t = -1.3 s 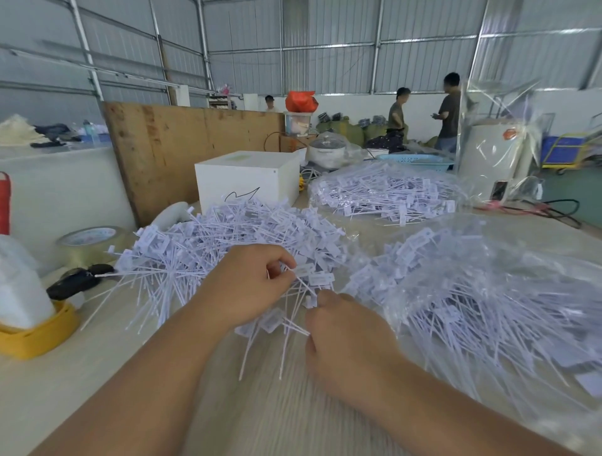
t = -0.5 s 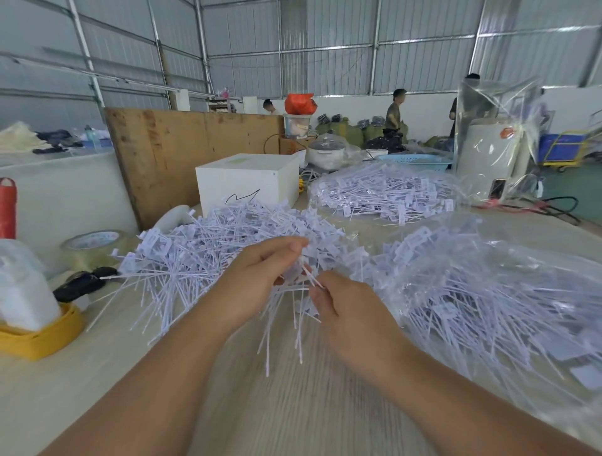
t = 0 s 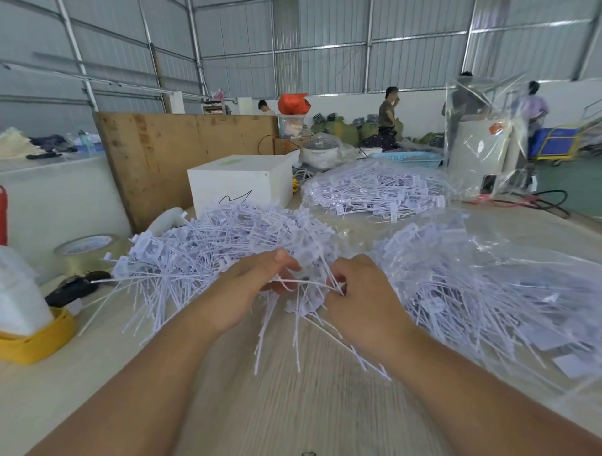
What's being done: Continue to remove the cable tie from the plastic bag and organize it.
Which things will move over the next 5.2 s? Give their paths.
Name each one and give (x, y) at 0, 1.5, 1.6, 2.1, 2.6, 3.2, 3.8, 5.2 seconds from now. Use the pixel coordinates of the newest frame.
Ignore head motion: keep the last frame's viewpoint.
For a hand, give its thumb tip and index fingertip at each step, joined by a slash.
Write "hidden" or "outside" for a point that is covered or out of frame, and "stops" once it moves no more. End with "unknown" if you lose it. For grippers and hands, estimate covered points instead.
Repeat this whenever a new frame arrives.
bunch of white tagged cable ties: (325, 296) (331, 319) (339, 320) (333, 303) (333, 297) (329, 294) (333, 301) (341, 292)
left hand: (286, 250)/(304, 269) (302, 264)/(300, 232) (287, 246)/(287, 233) (282, 278)/(288, 264) (318, 305)/(314, 247) (312, 290)/(316, 294) (305, 280)/(317, 289) (286, 287)/(277, 299)
right hand: (332, 290)/(332, 295) (331, 325)/(335, 321) (335, 320)/(343, 317) (325, 306)/(326, 306) (321, 287)/(307, 293) (330, 269)/(305, 285) (316, 277)/(310, 293) (315, 296)/(337, 298)

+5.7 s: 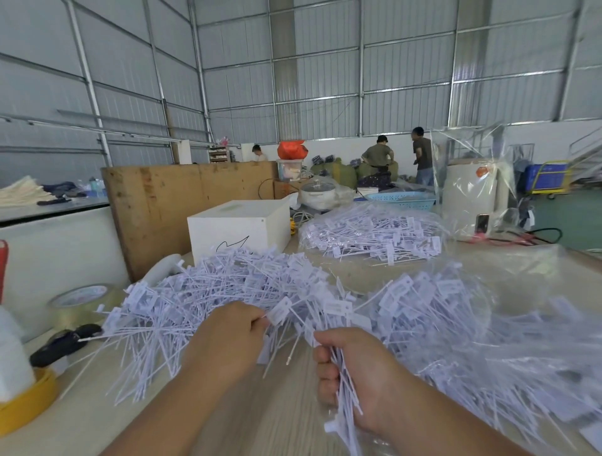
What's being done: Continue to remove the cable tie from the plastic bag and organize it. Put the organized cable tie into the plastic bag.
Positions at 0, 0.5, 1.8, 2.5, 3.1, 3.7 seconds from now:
bunch of white tagged cable ties: (337, 353) (334, 345) (335, 349) (338, 317) (410, 307) (457, 327)
left hand: (265, 314)/(247, 343) (315, 358)/(302, 370) (319, 352)/(322, 359) (294, 327)/(290, 344) (290, 272)/(300, 292) (381, 294)/(382, 310)
right hand: (310, 343)/(322, 348) (298, 330)/(302, 349) (305, 342)/(293, 354) (315, 333)/(318, 317) (381, 327)/(381, 306) (459, 372)/(428, 330)

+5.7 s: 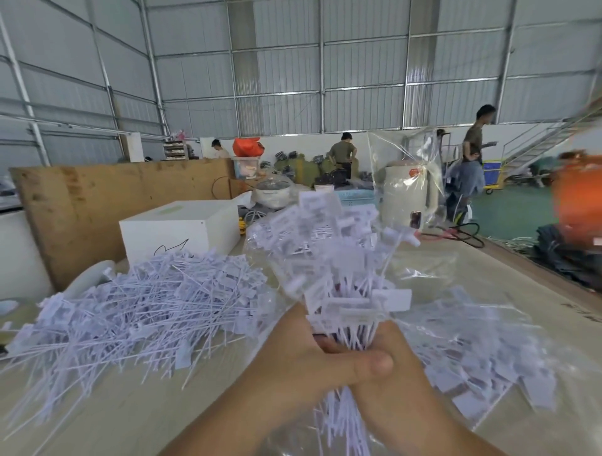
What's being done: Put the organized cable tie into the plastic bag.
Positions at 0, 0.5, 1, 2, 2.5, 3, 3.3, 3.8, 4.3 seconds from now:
bunch of white tagged cable ties: hidden hidden hidden (304, 305) (329, 316) (384, 313) (365, 309) (368, 320) (357, 322)

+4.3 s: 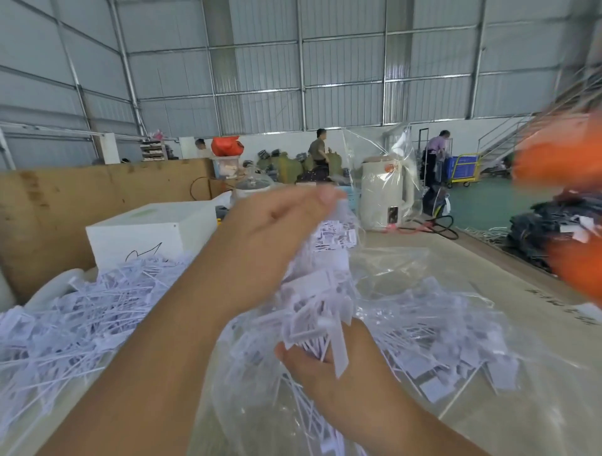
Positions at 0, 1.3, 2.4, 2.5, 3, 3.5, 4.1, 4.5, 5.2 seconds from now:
bunch of white tagged cable ties: (318, 320) (376, 316) (343, 344) (342, 346) (339, 330) (322, 375) (311, 358) (309, 353) (317, 354)
clear plastic bag of cable ties: (386, 338) (386, 338) (386, 338) (386, 338) (386, 350) (375, 350) (354, 343) (352, 344) (366, 349)
left hand: (336, 183)/(354, 193) (362, 400)/(360, 382) (285, 312)/(270, 324) (297, 310)/(283, 329) (304, 363)/(289, 353) (262, 277)/(278, 287) (294, 294)/(304, 313) (296, 305)/(294, 328) (325, 375)/(319, 389)
right hand: (282, 340)/(289, 323) (347, 282)/(357, 302) (312, 342)/(321, 368) (311, 351)/(302, 375) (338, 352)/(364, 369) (334, 396)/(309, 365) (287, 327)/(280, 330) (293, 334)/(297, 357) (304, 284)/(298, 270)

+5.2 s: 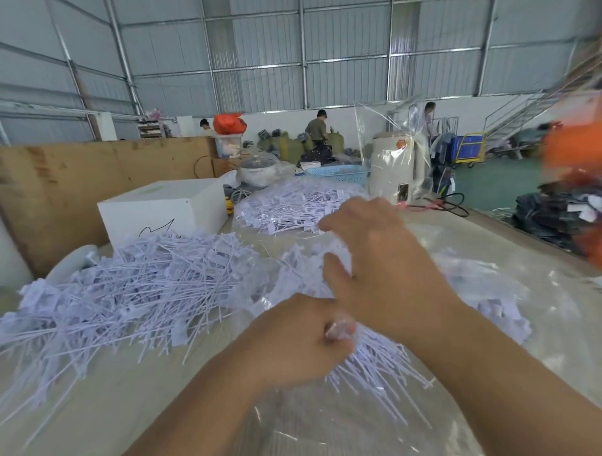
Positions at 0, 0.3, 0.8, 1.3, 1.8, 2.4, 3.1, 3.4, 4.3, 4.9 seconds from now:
clear plastic bag of cable ties: (395, 315) (400, 309) (404, 304) (397, 303) stops
bunch of white tagged cable ties: hidden hidden hidden (215, 273) (222, 282) (230, 294) (230, 292) (226, 293) (233, 291) (243, 282)
left hand: (353, 340)/(349, 352) (340, 387)/(336, 374) (267, 296)/(275, 299) (221, 309)/(189, 282) (211, 305)/(203, 296) (225, 311)/(212, 302) (199, 285)/(187, 312) (201, 297)/(203, 308) (207, 307)/(206, 310) (227, 314)/(228, 313)
right hand: (333, 251)/(326, 239) (323, 311)/(332, 323) (295, 316)/(280, 307) (218, 322)/(219, 323) (206, 292)/(206, 306) (232, 306)/(221, 310) (234, 318)/(217, 327) (205, 323)/(196, 333) (198, 297)/(195, 306) (223, 297)/(226, 300)

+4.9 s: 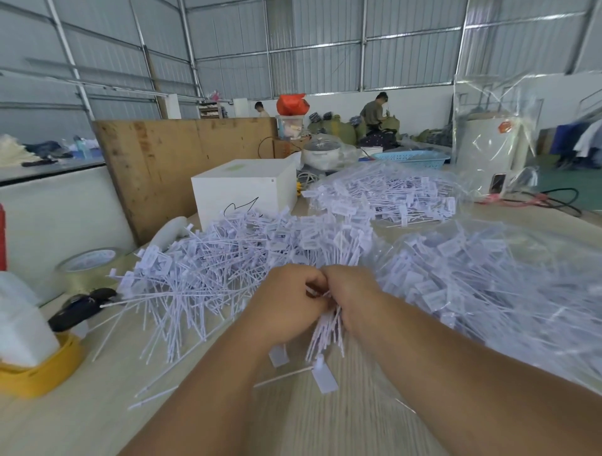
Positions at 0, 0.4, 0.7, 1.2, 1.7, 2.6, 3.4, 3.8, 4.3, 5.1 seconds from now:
bunch of white tagged cable ties: (337, 268) (343, 233) (391, 227) (486, 221) (446, 245) (456, 264) (393, 251) (417, 249) (445, 264) (427, 268)
left hand: (332, 299)/(335, 299) (294, 277)/(304, 277) (297, 272)/(299, 286) (343, 259)/(332, 287) (537, 274)/(533, 266) (502, 317)/(517, 315) (426, 299)/(409, 299) (442, 300)/(422, 294) (481, 306)/(519, 285) (477, 300)/(476, 310)
right hand: (319, 281)/(319, 283) (331, 266)/(335, 258) (366, 274)/(380, 265) (462, 273)/(480, 266) (447, 316)/(455, 302) (551, 250)/(521, 176) (516, 168)/(488, 202) outside/(560, 73) (491, 157)/(466, 145) (421, 178)/(414, 201)

